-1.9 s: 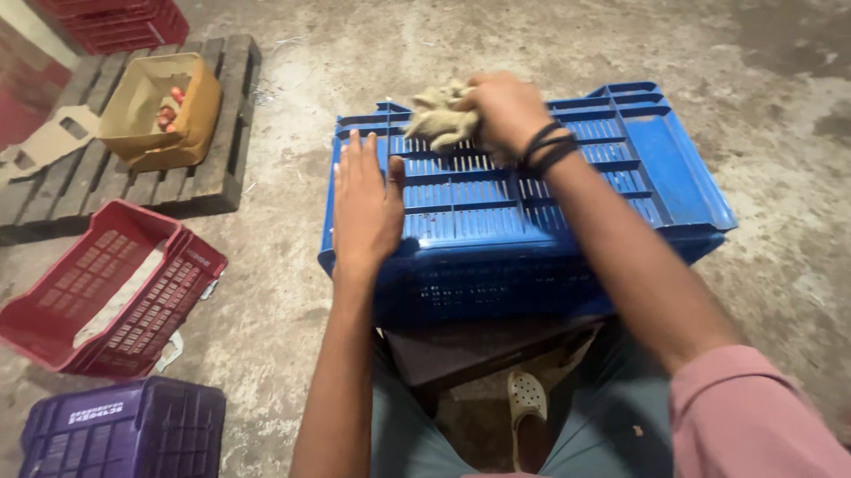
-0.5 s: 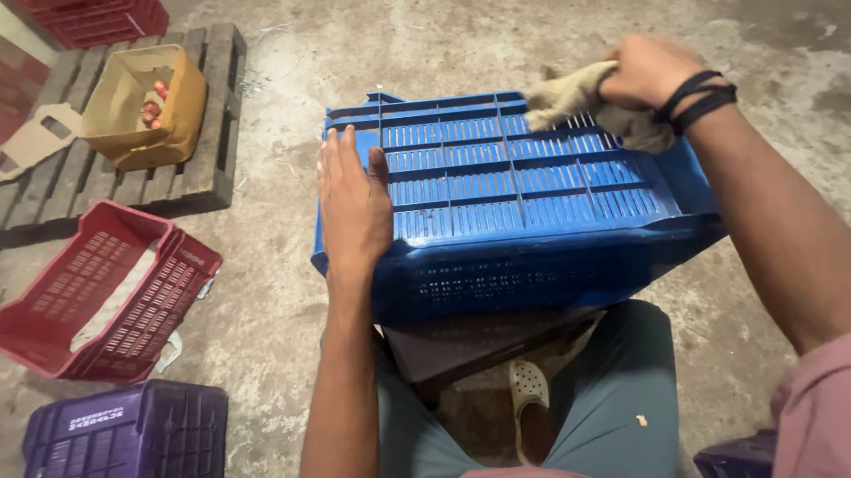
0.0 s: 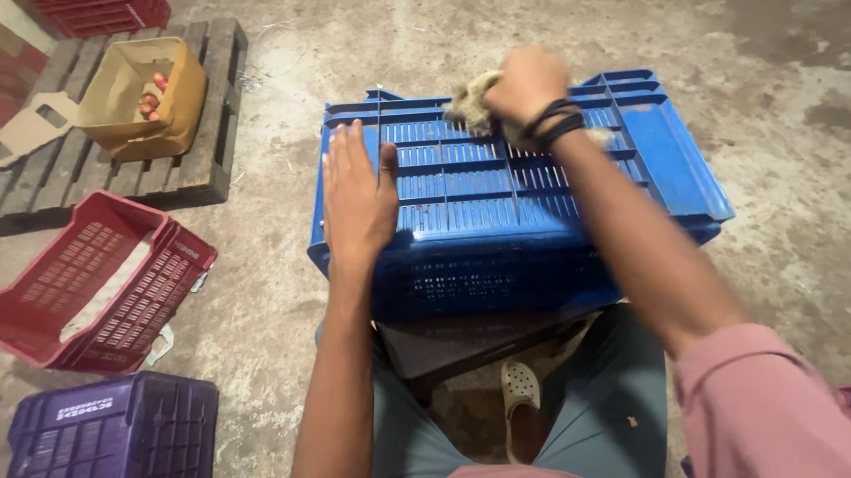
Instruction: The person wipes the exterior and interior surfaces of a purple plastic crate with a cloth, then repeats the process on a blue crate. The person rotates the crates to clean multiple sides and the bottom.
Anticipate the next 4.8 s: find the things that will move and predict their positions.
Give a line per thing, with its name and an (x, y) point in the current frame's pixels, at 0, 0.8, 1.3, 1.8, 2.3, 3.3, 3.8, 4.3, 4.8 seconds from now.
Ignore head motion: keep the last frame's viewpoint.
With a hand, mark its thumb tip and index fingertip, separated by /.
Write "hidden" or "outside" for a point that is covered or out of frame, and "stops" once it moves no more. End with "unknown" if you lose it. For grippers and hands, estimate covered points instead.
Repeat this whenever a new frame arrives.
beige cloth: (499, 109) (500, 108) (432, 126) (583, 115) (436, 160) (511, 154) (576, 143) (445, 190) (589, 175)
left hand: (387, 143)/(349, 122) (367, 141)/(335, 121) (375, 142)/(337, 123) (354, 138)/(333, 125) (362, 148)/(344, 134) (348, 140)/(327, 136) (346, 140)/(331, 137) (321, 146)/(339, 135) (351, 142)/(357, 152)
right hand: (496, 90)/(511, 89) (504, 88)/(506, 81) (376, 114)/(377, 101) (614, 120)/(598, 98) (387, 186)/(378, 168) (501, 190)/(462, 169) (589, 179)/(557, 143) (443, 239)/(401, 217) (604, 220)/(564, 180)

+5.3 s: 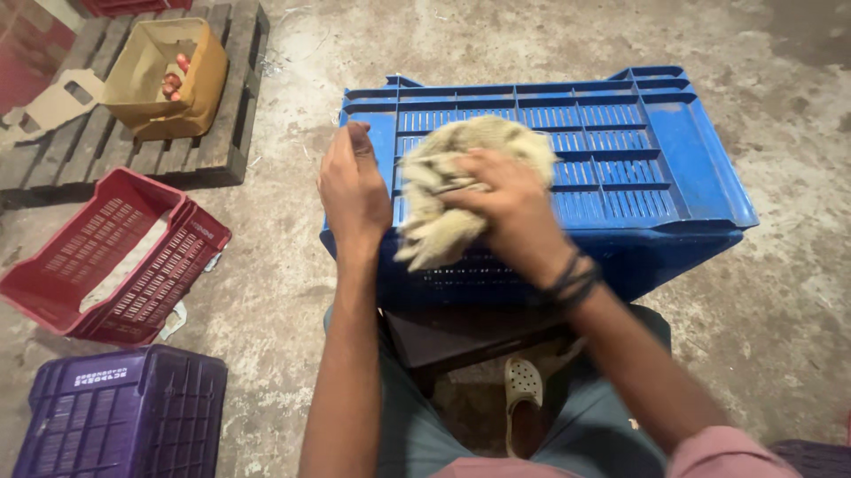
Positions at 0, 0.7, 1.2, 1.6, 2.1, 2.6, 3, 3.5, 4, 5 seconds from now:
beige cloth: (468, 183) (563, 116) (448, 136) (530, 194) (485, 134) (474, 120) (561, 238) (811, 241) (690, 263) (735, 129)
left hand: (352, 124)/(369, 131) (353, 126)/(366, 121) (333, 124)/(349, 120) (332, 120)/(353, 125) (337, 120)/(355, 144) (335, 120)/(355, 147) (333, 120)/(353, 138) (274, 279)/(283, 237) (332, 270)/(347, 252) (302, 170)/(353, 178)
right hand: (457, 222)/(444, 198) (535, 107)/(528, 63) (436, 188)/(411, 147) (565, 228)/(521, 198) (480, 144)/(463, 98) (499, 123)/(478, 102) (595, 283)/(548, 247) (800, 253)/(817, 225) (689, 249)/(675, 229) (718, 111)/(708, 128)

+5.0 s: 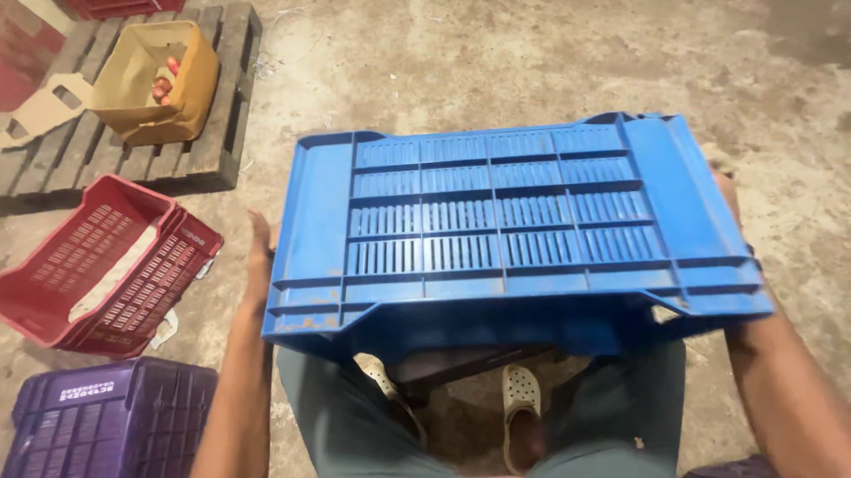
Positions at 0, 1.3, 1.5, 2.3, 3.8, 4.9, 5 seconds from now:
blue plastic crate: (505, 239) (493, 241) (492, 241) (492, 259) (490, 249) stops
beige cloth: (718, 165) (594, 113) (619, 134) (608, 131) (593, 233) (555, 238) (544, 228)
left hand: (251, 216)/(315, 216) (534, 295)/(522, 232) (532, 295)/(512, 228) (532, 297)/(513, 244) (476, 219)/(455, 204) (476, 210)/(451, 181) (478, 210)/(452, 184)
right hand: (700, 146)/(691, 161) (615, 134)/(603, 97) (628, 170)/(631, 148) (624, 152)/(620, 127) (560, 302)/(562, 192) (531, 271)/(503, 247) (550, 275)/(505, 242)

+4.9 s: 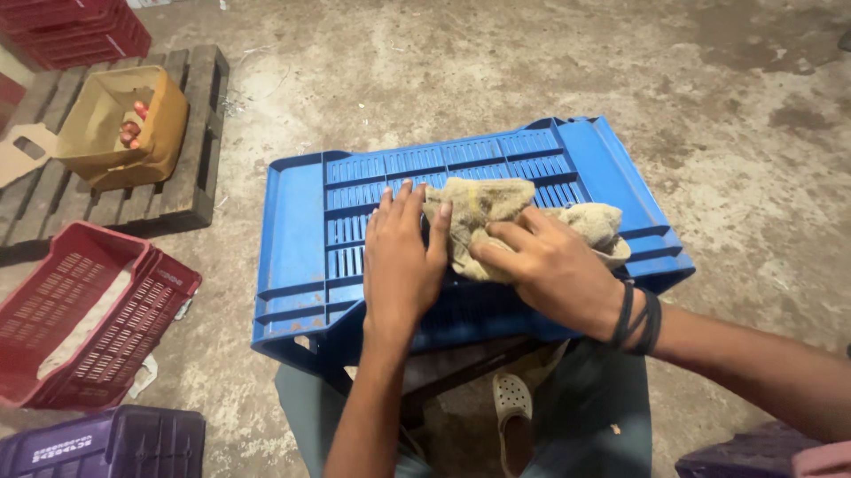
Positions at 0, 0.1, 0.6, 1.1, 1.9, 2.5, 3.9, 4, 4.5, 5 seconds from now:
blue plastic crate: (465, 242) (462, 247) (456, 264) (455, 248) (458, 247) (453, 249) (456, 251) (452, 251) (446, 253) (445, 260)
beige cloth: (519, 228) (507, 220) (513, 166) (519, 206) (503, 219) (462, 140) (408, 154) (408, 192) (395, 178) (366, 201)
left hand: (445, 209)/(420, 186) (446, 209)/(422, 189) (416, 221)/(383, 188) (416, 228)/(386, 191) (412, 227)/(384, 191) (403, 219)/(387, 191) (340, 230)/(321, 195) (332, 225)/(313, 194) (322, 221)/(298, 192) (294, 217)/(258, 175)
right hand: (501, 261)/(473, 240) (518, 263)/(474, 236) (525, 191)/(512, 161) (517, 238)/(492, 212) (500, 250)/(465, 224) (471, 142)/(452, 119) (405, 170)/(384, 163) (415, 225)/(386, 215) (370, 183)/(355, 161) (365, 239)/(334, 237)

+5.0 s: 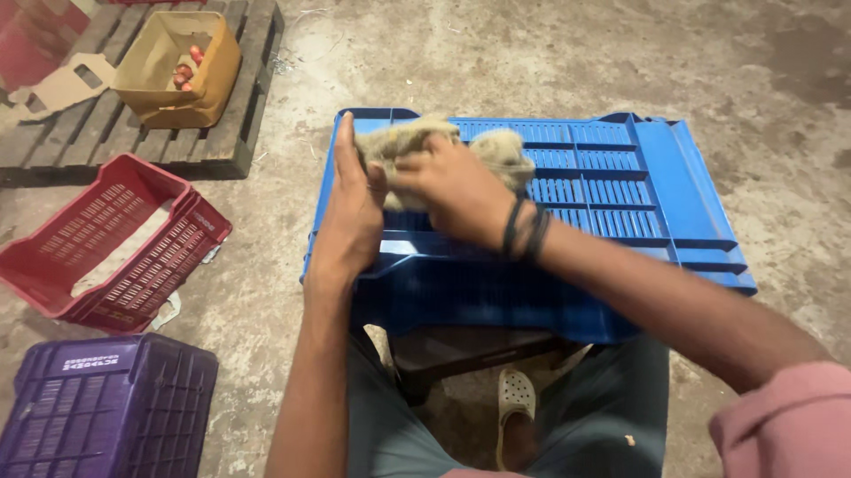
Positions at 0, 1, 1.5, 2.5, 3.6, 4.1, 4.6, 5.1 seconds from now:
beige cloth: (439, 159) (435, 188) (626, 198) (612, 191) (423, 194) (415, 151) (620, 157) (436, 181)
left hand: (383, 157)/(343, 113) (368, 167)/(359, 136) (381, 168)/(369, 148) (360, 174)/(367, 132) (374, 179)/(355, 121) (371, 165)/(353, 129) (382, 169)/(367, 134) (377, 170)/(362, 137)
right hand: (431, 197)/(400, 190) (422, 220)/(397, 201) (654, 231)/(629, 196) (638, 223)/(623, 190) (462, 202)/(421, 195) (433, 173)/(404, 162) (638, 187)/(633, 152) (437, 231)/(407, 191)

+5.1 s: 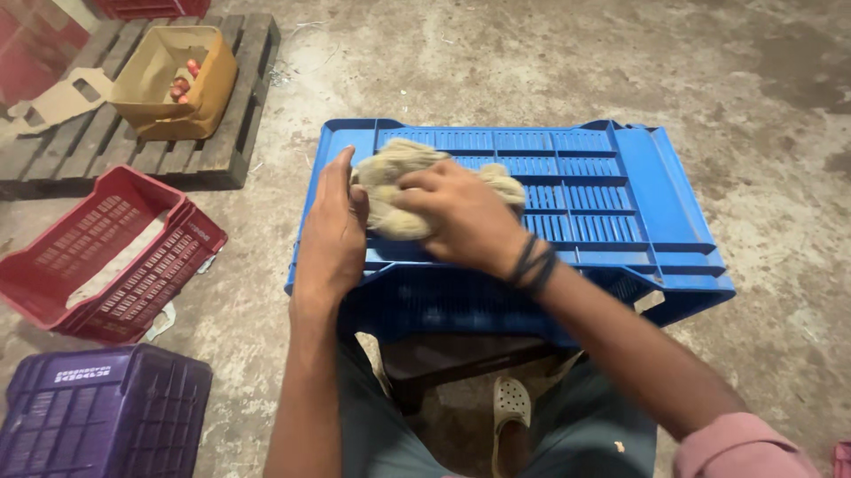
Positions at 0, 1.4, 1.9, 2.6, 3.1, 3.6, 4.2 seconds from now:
beige cloth: (423, 190) (488, 206) (579, 159) (392, 134) (437, 140) (365, 229) (333, 166)
left hand: (363, 181)/(349, 148) (358, 194)/(349, 194) (363, 190)/(351, 193) (354, 176)/(333, 160) (346, 171)/(332, 162) (236, 216)/(261, 163) (252, 216)/(262, 161)
right hand: (426, 239)/(395, 200) (496, 252)/(468, 230) (613, 205)/(586, 161) (385, 172)/(365, 154) (469, 159)/(451, 141) (388, 267)/(366, 255) (351, 186)/(332, 182)

